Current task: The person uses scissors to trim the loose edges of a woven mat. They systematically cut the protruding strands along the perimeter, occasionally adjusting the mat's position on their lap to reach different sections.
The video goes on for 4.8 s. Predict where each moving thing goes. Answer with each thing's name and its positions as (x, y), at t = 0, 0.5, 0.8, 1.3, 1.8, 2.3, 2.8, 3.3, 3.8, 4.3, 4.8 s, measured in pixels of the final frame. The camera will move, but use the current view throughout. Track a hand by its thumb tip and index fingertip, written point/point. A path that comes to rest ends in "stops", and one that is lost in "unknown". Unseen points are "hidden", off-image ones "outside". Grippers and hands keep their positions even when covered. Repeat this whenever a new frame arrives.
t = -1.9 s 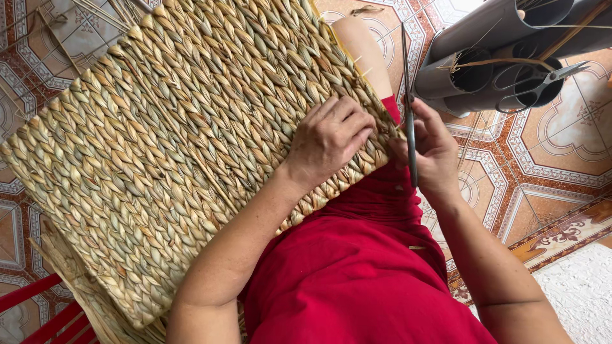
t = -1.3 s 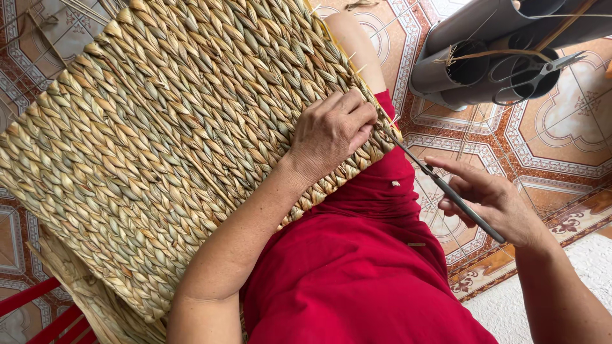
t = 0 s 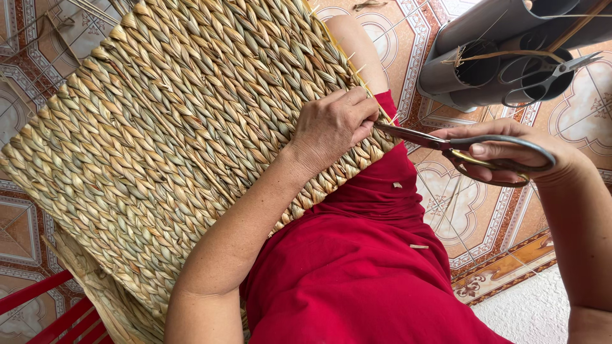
woven straw mat: (196, 129) (196, 132) (195, 134) (197, 135) (197, 134) (194, 133) (192, 133) (186, 142) (192, 142) (173, 154) (198, 137)
large gray-handled scissors: (457, 146) (456, 152) (456, 152) (455, 154) (458, 150) (465, 134) (486, 142) (398, 80) (391, 82) (408, 104) (421, 80)
left hand: (372, 123)/(366, 118) (367, 122)/(368, 117) (371, 114)/(370, 117) (367, 120)/(367, 119) (370, 120)/(370, 118) (372, 122)/(372, 116) (371, 149)/(375, 125) (375, 163)/(370, 127) (365, 123)/(351, 83) (353, 145)/(335, 99) (364, 179)/(365, 132)
right hand: (472, 150)/(434, 135) (468, 165)/(439, 139) (464, 164)/(438, 139) (464, 165)/(438, 140) (467, 160)/(438, 137) (466, 145)/(450, 132) (500, 159)/(470, 119) (391, 108)/(397, 61) (378, 109)/(395, 66) (404, 121)/(403, 77) (414, 99)/(424, 66)

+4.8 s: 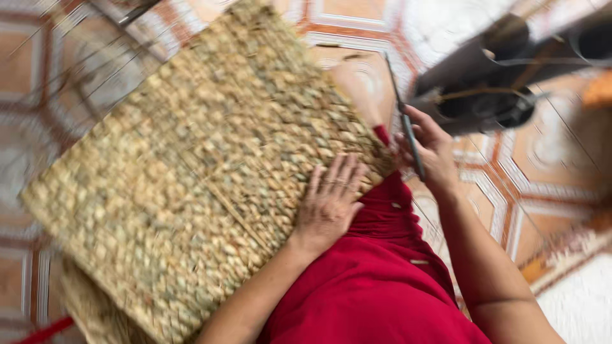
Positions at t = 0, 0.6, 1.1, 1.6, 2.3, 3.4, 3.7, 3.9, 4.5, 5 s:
woven straw mat: (206, 172) (200, 170) (212, 189) (228, 202) (139, 244) (39, 223) (34, 234) (27, 238) (51, 235) (58, 224)
large gray-handled scissors: (405, 119) (431, 121) (360, 97) (356, 85) (278, 148) (38, 211) (42, 205) (50, 221) (64, 240) (66, 234)
left hand: (361, 208)/(361, 164) (328, 193)/(346, 164) (343, 205)/(351, 182) (322, 230)/(342, 215) (73, 294)/(42, 322) outside outside/(10, 238) (0, 222)/(4, 244) (48, 238)/(26, 251) (63, 235)/(49, 249)
right hand: (400, 135)/(406, 107) (418, 129)/(422, 114) (352, 121)/(351, 93) (342, 99)/(337, 81) (274, 181)/(272, 132) (30, 213)/(12, 204) (29, 224)/(33, 208) (37, 236)/(40, 215) (110, 168)/(117, 170) (190, 136)/(191, 125)

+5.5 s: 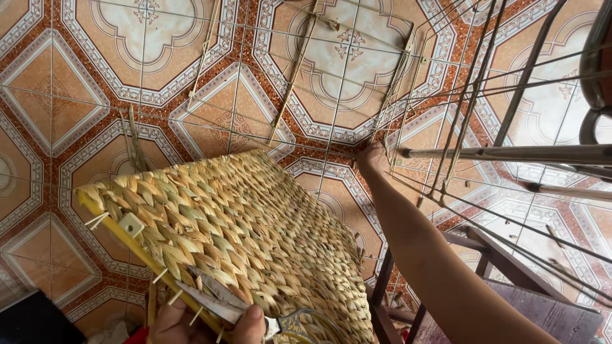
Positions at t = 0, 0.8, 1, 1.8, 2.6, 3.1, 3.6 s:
woven straw mat: (244, 244) (257, 321) outside outside outside (376, 271) (340, 303)
large gray-handled scissors: (268, 325) outside outside outside outside (411, 324) outside
rectangular metal wire frame: (296, 69) (267, 49) (315, 34) (552, 179) outside stops
left hand: (249, 312)/(215, 266) outside outside outside (358, 318)/(308, 301) (395, 275)/(347, 258) (341, 305)/(289, 294)
right hand: (369, 147)/(372, 150) (355, 111)/(344, 115) (415, 89)/(402, 80) outside outside (407, 302)/(398, 281) outside/(366, 314)

